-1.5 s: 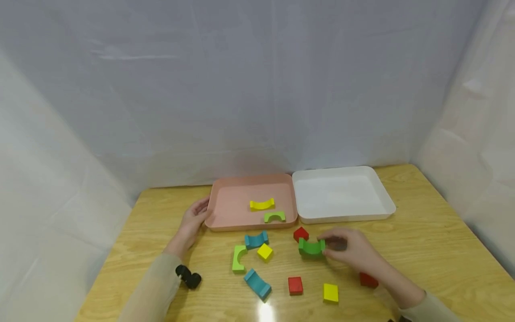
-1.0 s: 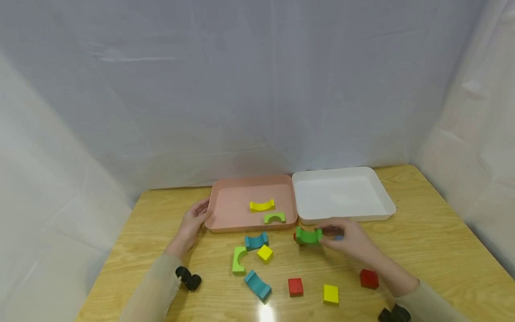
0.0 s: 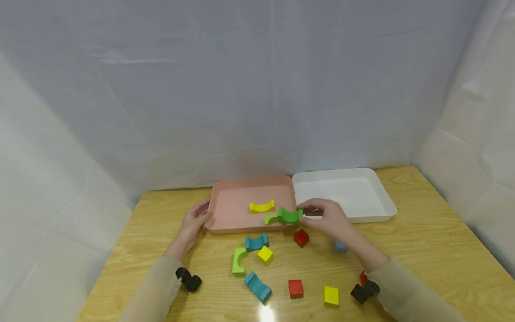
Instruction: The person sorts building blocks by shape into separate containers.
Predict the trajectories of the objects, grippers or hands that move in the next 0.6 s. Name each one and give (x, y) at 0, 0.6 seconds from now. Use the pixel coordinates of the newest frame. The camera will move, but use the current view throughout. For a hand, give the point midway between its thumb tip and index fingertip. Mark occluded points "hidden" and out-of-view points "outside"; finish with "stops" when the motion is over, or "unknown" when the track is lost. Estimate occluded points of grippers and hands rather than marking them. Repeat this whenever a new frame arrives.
dark green arch block: (290, 216) (282, 209)

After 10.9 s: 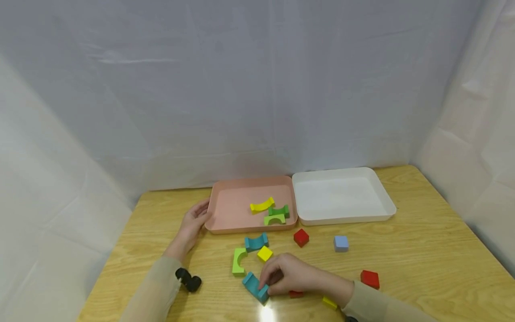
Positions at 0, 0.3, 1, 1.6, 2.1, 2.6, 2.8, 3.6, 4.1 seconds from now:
teal arch block: (256, 288) (256, 285) (257, 279) (257, 271) (258, 256) (262, 234) (262, 229) (263, 216) (260, 215)
right hand: (257, 287) (257, 283) (256, 276) (256, 265) (257, 253) (260, 231) (261, 226) (262, 213) (259, 212)

